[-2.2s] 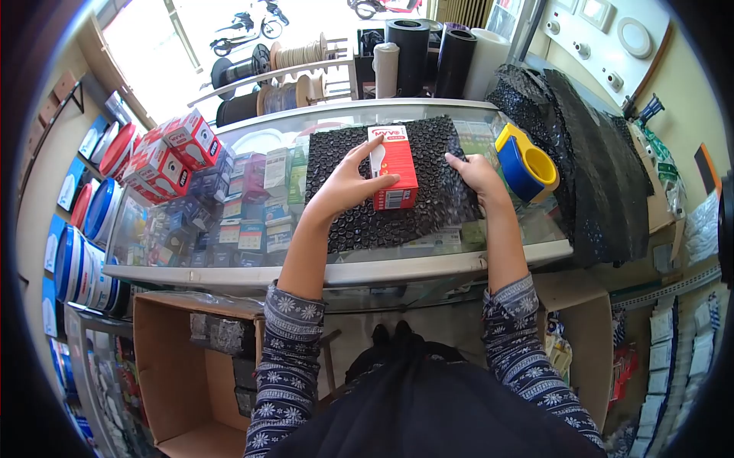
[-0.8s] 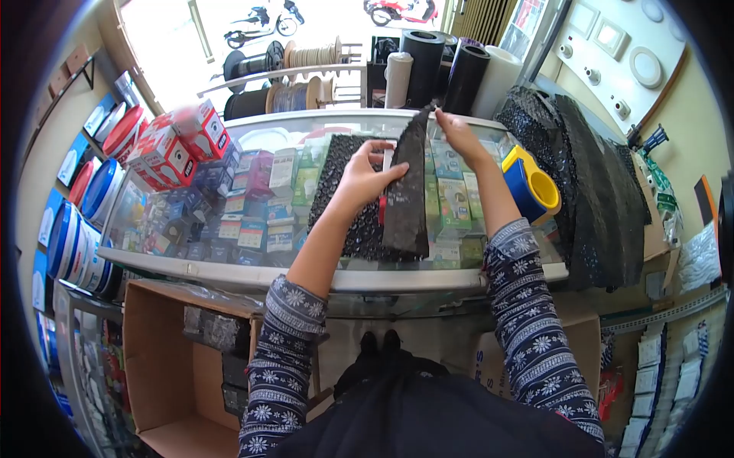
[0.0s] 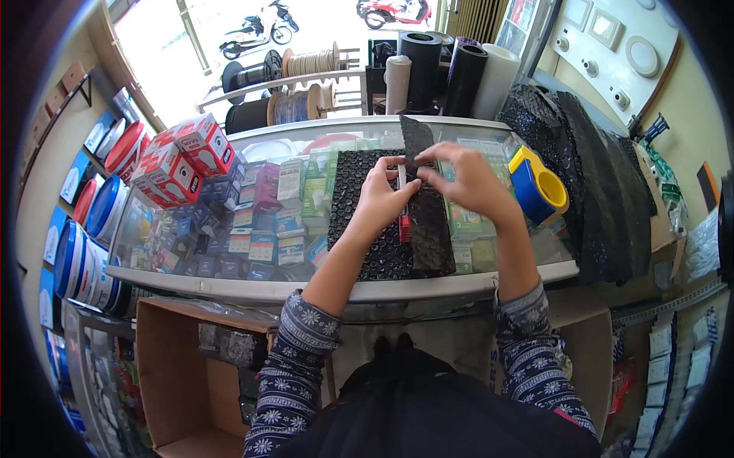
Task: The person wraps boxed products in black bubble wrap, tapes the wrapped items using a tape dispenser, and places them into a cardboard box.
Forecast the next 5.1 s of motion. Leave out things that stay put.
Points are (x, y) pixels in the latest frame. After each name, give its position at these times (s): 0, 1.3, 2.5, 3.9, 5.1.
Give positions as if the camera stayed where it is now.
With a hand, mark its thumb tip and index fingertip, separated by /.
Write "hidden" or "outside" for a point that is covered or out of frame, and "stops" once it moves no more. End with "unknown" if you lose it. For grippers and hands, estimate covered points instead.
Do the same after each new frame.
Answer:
black bubble wrap sheet: (415, 220) (410, 204) (407, 214) (411, 170) (420, 185)
left hand: (415, 186)/(398, 164) (387, 196)/(393, 169) (403, 194)/(414, 189) (432, 201)/(430, 187) (426, 192)/(412, 181)
right hand: (423, 175)/(425, 157) (407, 222)/(415, 161) (429, 228)/(411, 185) (402, 93)/(422, 107) (433, 187)/(436, 183)

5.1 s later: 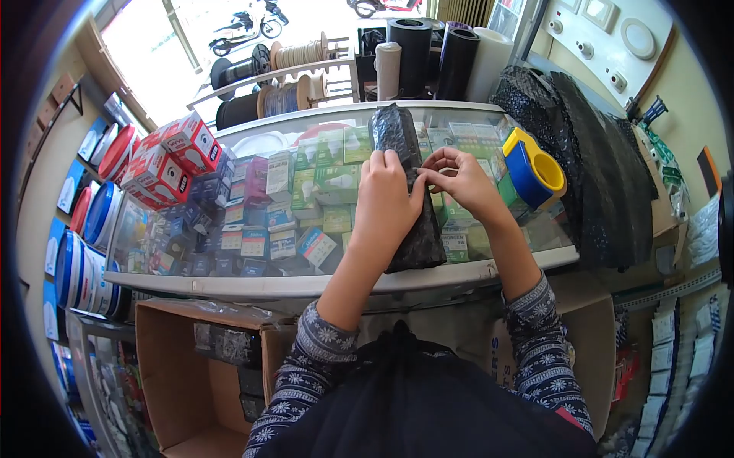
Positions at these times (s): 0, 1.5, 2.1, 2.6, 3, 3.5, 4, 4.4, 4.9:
black bubble wrap sheet: (407, 172) (403, 187) (414, 183) (399, 186) (391, 197) (392, 192) (399, 192) (406, 191) (414, 193)
blue and yellow tape dispenser: (532, 169) (532, 169) (547, 160) (464, 153) (457, 188) (465, 196) (477, 205) (505, 220) (527, 236)
left hand: (413, 178)/(397, 168) (398, 212)/(396, 176) (411, 221)/(413, 196) (405, 221)/(406, 199) (405, 217)/(403, 201) (404, 214)/(401, 200) (411, 219)/(407, 203) (414, 217)/(411, 202) (421, 222)/(428, 182)
right hand: (420, 173)/(424, 169) (426, 199)/(414, 180) (570, 152)/(557, 165) (515, 116)/(492, 139) (488, 157)/(473, 170) (503, 172)/(485, 181) (522, 185)/(498, 193) (557, 205)/(532, 206) (574, 227)/(551, 229)

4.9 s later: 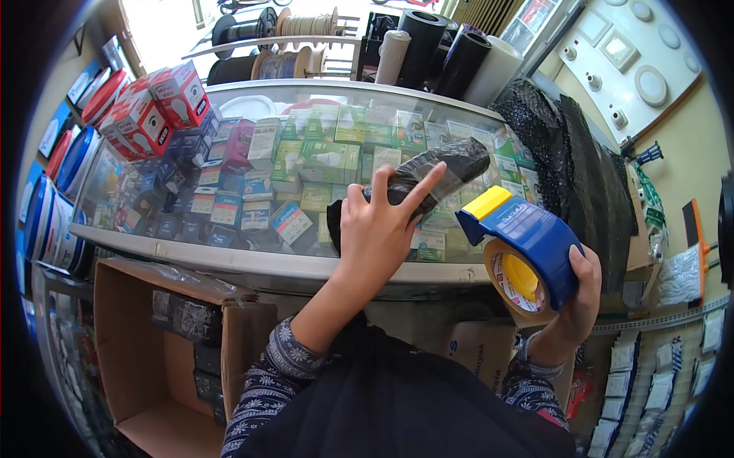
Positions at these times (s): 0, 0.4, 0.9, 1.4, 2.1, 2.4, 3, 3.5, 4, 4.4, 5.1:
black bubble wrap sheet: (413, 184) (424, 181) (451, 96) (472, 91) (472, 77) (477, 92) (466, 93) (415, 64) (431, 94) (451, 103) (457, 143)
blue and yellow tape dispenser: (523, 248) (521, 253) (556, 199) (574, 198) (569, 196) (582, 205) (565, 198) (544, 162) (498, 182) (539, 186) (539, 186)
left hand: (413, 215)/(430, 175) (415, 217)/(447, 174) (424, 151)/(477, 110) (452, 155)/(470, 95) (443, 146)/(481, 100) (437, 147)/(494, 117) (450, 157)/(476, 109) (416, 109)/(399, 53) (420, 135)/(403, 80) (441, 152)/(428, 94) (449, 170)/(402, 72)
right hand: (572, 248)/(547, 246) (554, 251)/(537, 247) (566, 199)/(555, 205) (593, 222)/(586, 202) (587, 232)/(583, 216) (593, 208)/(586, 218) (572, 213)/(574, 202) (536, 183)/(550, 182) (472, 212)/(499, 195) (422, 194)/(475, 109) (451, 166)/(503, 108)

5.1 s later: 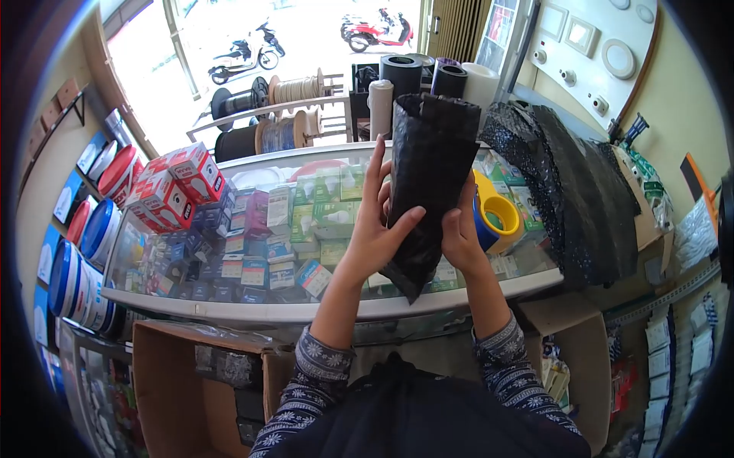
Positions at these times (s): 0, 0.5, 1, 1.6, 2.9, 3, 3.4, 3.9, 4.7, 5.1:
black bubble wrap sheet: (427, 189) (421, 203) (419, 206) (417, 220) (422, 215) (422, 216) (423, 222) (424, 224) (414, 234) (419, 234)
left hand: (424, 212)/(374, 141) (419, 238)/(393, 179) (424, 238)/(407, 181) (420, 233)/(404, 190) (420, 225)/(412, 218) (421, 219)/(413, 217) (415, 214)/(403, 220) (417, 218)/(415, 199) (437, 244)/(415, 213) (436, 258)/(421, 223)
right hand: (424, 209)/(459, 149) (427, 224)/(426, 201) (421, 229)/(423, 206) (452, 230)/(416, 210) (425, 223)/(429, 209) (428, 218)/(433, 207) (442, 186)/(429, 169) (424, 170)/(414, 167) (427, 217)/(417, 199) (437, 231)/(433, 220)

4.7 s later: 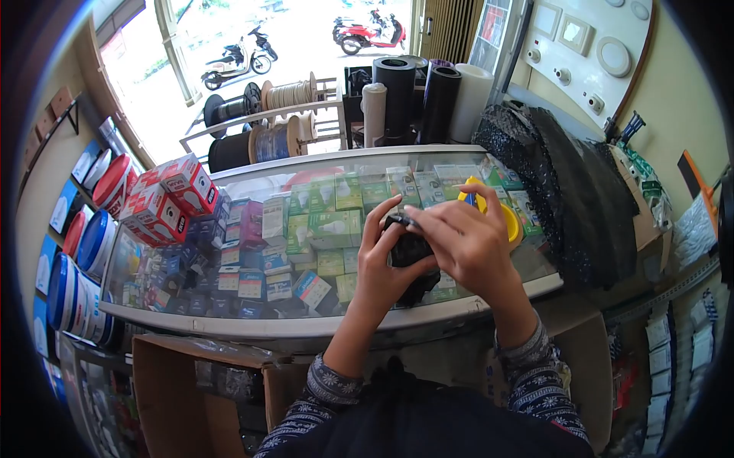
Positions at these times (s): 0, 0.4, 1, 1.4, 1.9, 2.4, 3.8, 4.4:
blue and yellow tape dispenser: (500, 215) (500, 215) (500, 215) (500, 215) (509, 200) (477, 229) (511, 274) (517, 289)
left hand: (436, 258)/(413, 228) (435, 272)/(419, 238) (425, 259)/(424, 226) (432, 269)/(435, 243) (425, 255)/(441, 239) (423, 257)/(439, 242) (427, 265)/(422, 223) (420, 253)/(422, 213)
right hand: (426, 234)/(416, 215) (436, 247)/(432, 237) (436, 257)/(427, 243) (457, 256)/(465, 232) (549, 184)/(527, 197) (524, 162)/(515, 204) (589, 238)/(546, 262) (586, 272)/(557, 285)

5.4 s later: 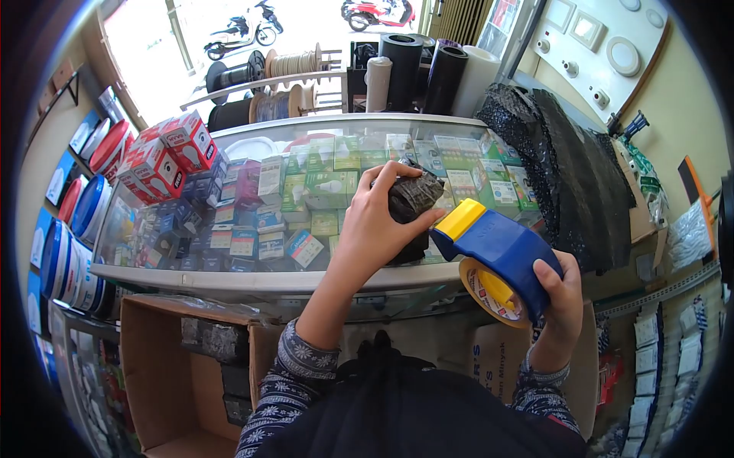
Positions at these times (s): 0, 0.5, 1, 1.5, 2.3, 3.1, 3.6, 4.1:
black bubble wrap sheet: (414, 200) (405, 202) (408, 204) (410, 142) (381, 139) (367, 145) (389, 188) (374, 172)
blue and yellow tape dispenser: (498, 261) (491, 268) (488, 277) (494, 239) (473, 218) (477, 174) (478, 183) (484, 185)
left hand: (435, 214)/(414, 173) (419, 208)/(407, 165) (429, 223)/(395, 179) (430, 173)/(406, 113) (415, 161)/(353, 116) (311, 120)/(288, 119) (356, 134)/(344, 132) (349, 134)/(334, 135)
right hand: (534, 264)/(518, 264) (528, 277)/(510, 276) (514, 274)/(503, 274) (503, 248)/(507, 240) (483, 248)/(507, 241) (458, 198)/(482, 193) (458, 206)/(486, 184) (383, 242)/(399, 160)

